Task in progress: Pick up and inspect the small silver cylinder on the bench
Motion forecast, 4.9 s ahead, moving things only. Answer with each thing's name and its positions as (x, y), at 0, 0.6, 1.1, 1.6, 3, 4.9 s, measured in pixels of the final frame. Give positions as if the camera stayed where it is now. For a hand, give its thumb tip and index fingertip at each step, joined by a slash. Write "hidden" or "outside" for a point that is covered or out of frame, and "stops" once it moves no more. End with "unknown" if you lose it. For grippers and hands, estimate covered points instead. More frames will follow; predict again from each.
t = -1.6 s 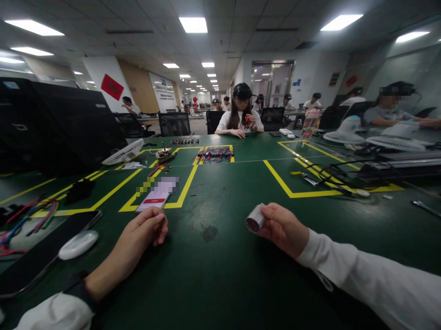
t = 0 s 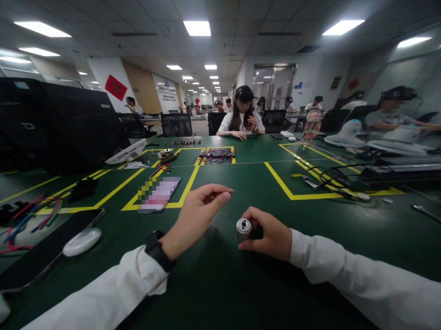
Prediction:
silver metal cylinder: (243, 231) (254, 225) (376, 206) (380, 212) (380, 212) (366, 207)
small metal nut: (232, 192) (232, 217) (232, 236) (232, 236) hidden hidden
left hand: (231, 198)/(234, 196) (225, 221)/(233, 208) (174, 205)/(171, 205) (174, 206)/(169, 206) (174, 206)/(171, 209) (161, 212)/(159, 218)
right hand: (241, 251)/(243, 227) (253, 237)/(253, 219) (360, 205)/(375, 197) (320, 219)/(320, 204) (386, 206)/(392, 205) (362, 214)/(374, 202)

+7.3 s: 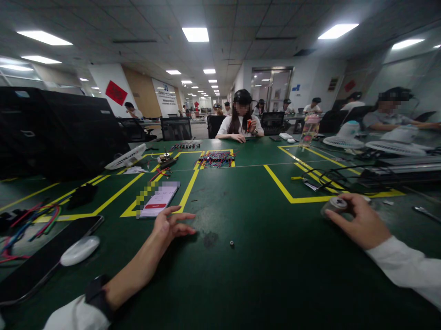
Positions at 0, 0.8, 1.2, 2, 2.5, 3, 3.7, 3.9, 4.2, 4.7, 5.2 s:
silver metal cylinder: (333, 209) (376, 213) (376, 213) (376, 213) (376, 213) (376, 213) (374, 213) (372, 212) (341, 208) (249, 232) (249, 234)
small metal nut: (232, 244) (232, 244) hidden hidden hidden hidden hidden hidden hidden (250, 226) (246, 231)
left hand: (168, 216)/(181, 208) (157, 218)/(170, 222) (157, 218)/(171, 222) (158, 217)/(170, 223) (157, 218)/(171, 223) (157, 218)/(171, 222) (160, 218)/(172, 223) (160, 219)/(171, 221) (160, 219)/(172, 222) (163, 220)/(171, 222) (253, 228)/(258, 227)
right hand: (326, 210)/(336, 199) (237, 250)/(234, 237) (328, 192)/(329, 188) (385, 207)/(393, 204) (383, 206)/(389, 201) (385, 203)/(384, 198) (370, 219)/(387, 196) (371, 218)/(389, 209) (339, 215)/(349, 202) (250, 246)/(251, 224) (248, 250)/(245, 227)

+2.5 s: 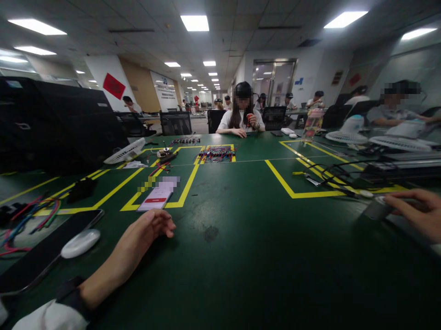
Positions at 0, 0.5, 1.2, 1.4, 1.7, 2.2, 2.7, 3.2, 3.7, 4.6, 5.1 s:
silver metal cylinder: (378, 209) (378, 209) (379, 208) (377, 207) (345, 202) (250, 226) (250, 228) (251, 227) (270, 215) (380, 206) (380, 206)
small metal nut: hidden hidden hidden hidden hidden (251, 220) (247, 226) (243, 231) (239, 236) (239, 236) hidden
left hand: (157, 212)/(171, 217) (157, 212)/(171, 216) (159, 212)/(172, 217) (159, 212)/(171, 215) (159, 212)/(172, 216) (163, 214)/(171, 216) (254, 222)/(259, 221) (239, 229)/(243, 227) (201, 204)/(206, 189) (151, 214)/(161, 219) (152, 218)/(161, 222)
right hand: (386, 202)/(392, 197) (389, 198)/(388, 193) (373, 214)/(391, 191) (373, 213)/(392, 205) (342, 210)/(352, 197) (251, 240)/(252, 218) (249, 244)/(246, 221) (251, 243)/(248, 223) (267, 221)/(267, 209) (298, 221)/(292, 207) (296, 198)/(291, 193)

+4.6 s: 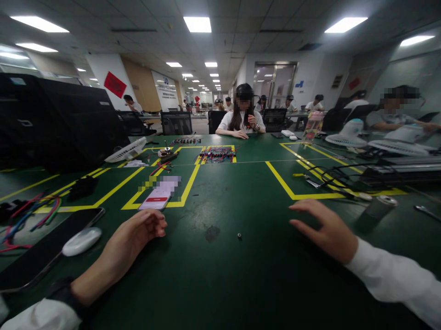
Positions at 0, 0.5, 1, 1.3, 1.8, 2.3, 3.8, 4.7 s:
silver metal cylinder: (379, 208) (379, 208) (379, 208) (379, 208) (379, 208) (379, 208) (247, 222) (236, 227)
left hand: (153, 212)/(162, 218) (154, 217)/(162, 221) (161, 217)/(166, 221) (161, 217)/(166, 220) (160, 216)/(165, 221) (162, 218)/(166, 222) (218, 245)/(216, 208) (245, 238)/(236, 226)
right hand: (298, 222)/(293, 208) (296, 200)/(291, 195) (387, 197)/(393, 195) (383, 199)/(390, 199) (384, 195)/(387, 196) (387, 199)/(388, 197) (253, 213)/(250, 213) (248, 217)/(250, 217)

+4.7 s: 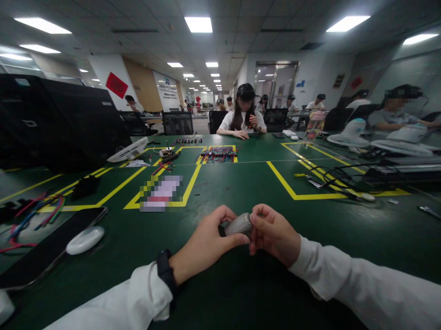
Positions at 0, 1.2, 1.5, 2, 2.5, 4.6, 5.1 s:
silver metal cylinder: (238, 226) (246, 226) (248, 226) (371, 203) (402, 211) hidden (371, 205)
left hand: (247, 238)/(238, 226) (227, 216)/(228, 218) (229, 227)/(235, 216) (154, 209)/(164, 211) (147, 209)/(156, 210) (148, 211)/(157, 214) (152, 210)/(160, 214)
right hand: (250, 217)/(252, 217) (244, 239)/(246, 220) (245, 236)/(246, 220) (359, 199)/(372, 199) (336, 213)/(338, 198) unknown

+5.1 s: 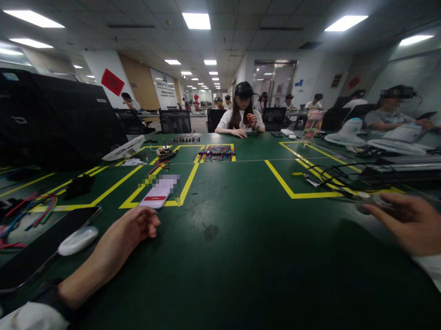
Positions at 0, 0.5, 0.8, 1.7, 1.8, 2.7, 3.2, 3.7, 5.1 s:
silver metal cylinder: (368, 204) (254, 226) (253, 227) (255, 226) (255, 227) (262, 213) (343, 201) (385, 207) (391, 208)
small metal nut: hidden hidden (255, 218) hidden hidden (239, 232) (239, 232) (239, 232) hidden
left hand: (148, 209)/(157, 213) (150, 211)/(156, 216) (201, 226)/(202, 217) (240, 213)/(246, 214) (239, 216)/(246, 217) (209, 201)/(216, 195) (158, 209)/(163, 201) (152, 210)/(157, 201) (154, 210)/(160, 206)
right hand: (354, 210)/(364, 197) (252, 238)/(251, 220) (256, 244)/(251, 209) (255, 240)/(251, 219) (255, 240)/(251, 219) (264, 218)/(262, 204) (352, 192)/(337, 196) (377, 207)/(388, 197) unknown

